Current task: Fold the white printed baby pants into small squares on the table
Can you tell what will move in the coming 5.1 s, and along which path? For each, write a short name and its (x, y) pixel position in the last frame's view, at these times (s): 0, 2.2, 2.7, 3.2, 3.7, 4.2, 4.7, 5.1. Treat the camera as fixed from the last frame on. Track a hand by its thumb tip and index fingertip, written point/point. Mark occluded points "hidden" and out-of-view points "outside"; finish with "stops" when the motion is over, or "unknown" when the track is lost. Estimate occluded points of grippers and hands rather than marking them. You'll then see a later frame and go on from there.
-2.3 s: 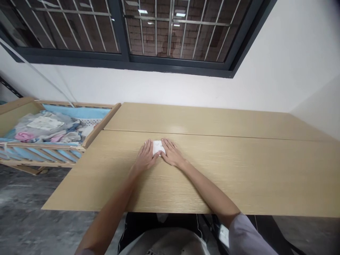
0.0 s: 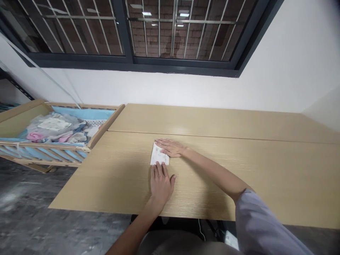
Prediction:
white printed baby pants: (160, 154) (78, 254) (63, 249) (132, 196) (161, 175) (164, 165) stops
right hand: (160, 152)/(154, 146) (104, 249)/(105, 229) (108, 244)/(101, 236) (161, 183)/(160, 176) (184, 136)/(181, 135) (182, 135)/(179, 134) (182, 133)/(180, 133) (179, 135)/(180, 136)

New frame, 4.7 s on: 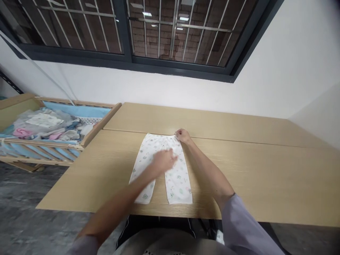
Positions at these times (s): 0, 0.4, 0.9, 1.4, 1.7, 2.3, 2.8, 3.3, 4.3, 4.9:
white printed baby pants: (161, 167) (159, 167) (152, 165) (146, 171) (146, 172) (145, 167) (146, 169) (145, 171) (147, 167) (149, 170)
left hand: (176, 157)/(170, 156) (198, 201)/(191, 202) (165, 189)/(158, 204) (129, 195)/(125, 210) (126, 197)/(124, 210) (143, 208)/(138, 198) (142, 217)/(146, 201) (140, 219)/(146, 202) (122, 208)/(138, 195) (137, 213)/(142, 206)
right hand: (178, 134)/(176, 134) (175, 136)/(176, 136) (165, 130)/(168, 127) (148, 133)/(149, 130) (147, 134)/(147, 131) (130, 178)/(123, 165) (140, 173)/(133, 164) (149, 144)/(145, 137) (151, 211)/(145, 200) (152, 220)/(150, 205)

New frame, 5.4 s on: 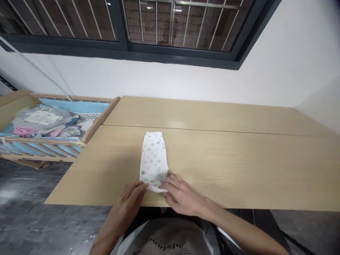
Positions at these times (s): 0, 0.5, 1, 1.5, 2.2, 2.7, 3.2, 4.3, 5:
white printed baby pants: (154, 161) (153, 147) (156, 147) (153, 146) (154, 148) (154, 146) stops
left hand: (142, 191)/(149, 186) (146, 132)/(147, 131) (154, 145)/(147, 137) (162, 167)/(153, 159) (160, 168)/(153, 158) (145, 162)/(148, 162) (146, 148)/(146, 148) (159, 153)/(151, 140) (150, 153)/(152, 142)
right hand: (165, 194)/(158, 192) (160, 133)/(158, 129) (156, 135)/(155, 127) (148, 159)/(140, 152) (154, 142)/(149, 135) (164, 161)/(162, 161) (164, 145)/(162, 146) (160, 147)/(158, 137) (164, 151)/(159, 140)

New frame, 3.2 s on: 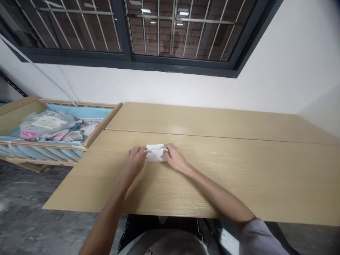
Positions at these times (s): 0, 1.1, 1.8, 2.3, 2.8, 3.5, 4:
left hand: (146, 153)/(147, 153) (159, 159)/(152, 145) (150, 158)/(152, 148) (154, 156)/(148, 149) (158, 162)/(153, 158) (170, 177)/(164, 165) (162, 167)/(159, 159)
right hand: (165, 151)/(162, 152) (160, 152)/(159, 142) (165, 157)/(160, 146) (161, 140)/(162, 131) (158, 146)/(158, 141) (156, 163)/(147, 157) (160, 146)/(155, 139)

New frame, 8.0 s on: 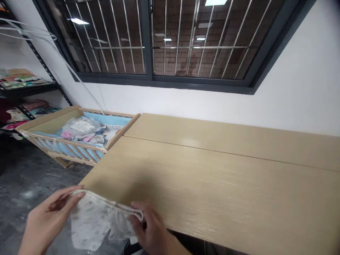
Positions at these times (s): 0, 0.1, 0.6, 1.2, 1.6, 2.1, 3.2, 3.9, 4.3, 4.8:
white printed baby pants: (101, 220) (113, 210) (178, 193) (176, 175) (176, 178) (175, 176) (162, 177) (163, 171) (162, 174) (163, 174)
left hand: (81, 192)/(80, 189) (89, 181)/(87, 178) (155, 150)/(153, 148) (169, 142)/(167, 139) (183, 152)/(181, 151) (212, 218)/(205, 218) (144, 200)/(141, 212) (155, 223)/(157, 205) (154, 224)/(157, 205) (153, 218)/(156, 202)
right hand: (132, 221)/(130, 207) (141, 211)/(140, 200) (203, 155)/(202, 153) (194, 146)/(192, 144) (195, 145)/(194, 143) (192, 146)/(194, 146) (164, 142)/(164, 138) (147, 207)/(138, 191) (163, 161)/(159, 152) (164, 156)/(161, 147)

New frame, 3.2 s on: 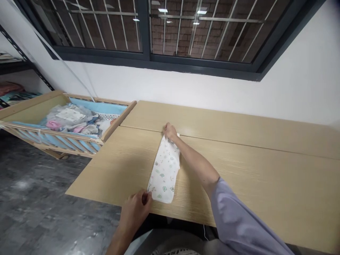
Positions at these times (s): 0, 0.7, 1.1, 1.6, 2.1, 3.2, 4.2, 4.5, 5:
white printed baby pants: (165, 169) (166, 163) (165, 166) (166, 166) (168, 168) (170, 152) stops
left hand: (148, 193)/(146, 204) (161, 214)/(162, 196) (160, 215)/(163, 196) (159, 209)/(161, 194) (153, 208)/(160, 203) (165, 137)/(167, 136) (176, 180)/(171, 170) (175, 181)/(172, 167) (174, 179)/(171, 166)
right hand: (165, 132)/(165, 128) (153, 200)/(142, 184) (164, 152)/(159, 143) (166, 147)/(162, 138) (173, 224)/(168, 203) (178, 139)/(178, 138) (161, 168)/(154, 158) (167, 150)/(161, 142) (172, 146)/(168, 138)

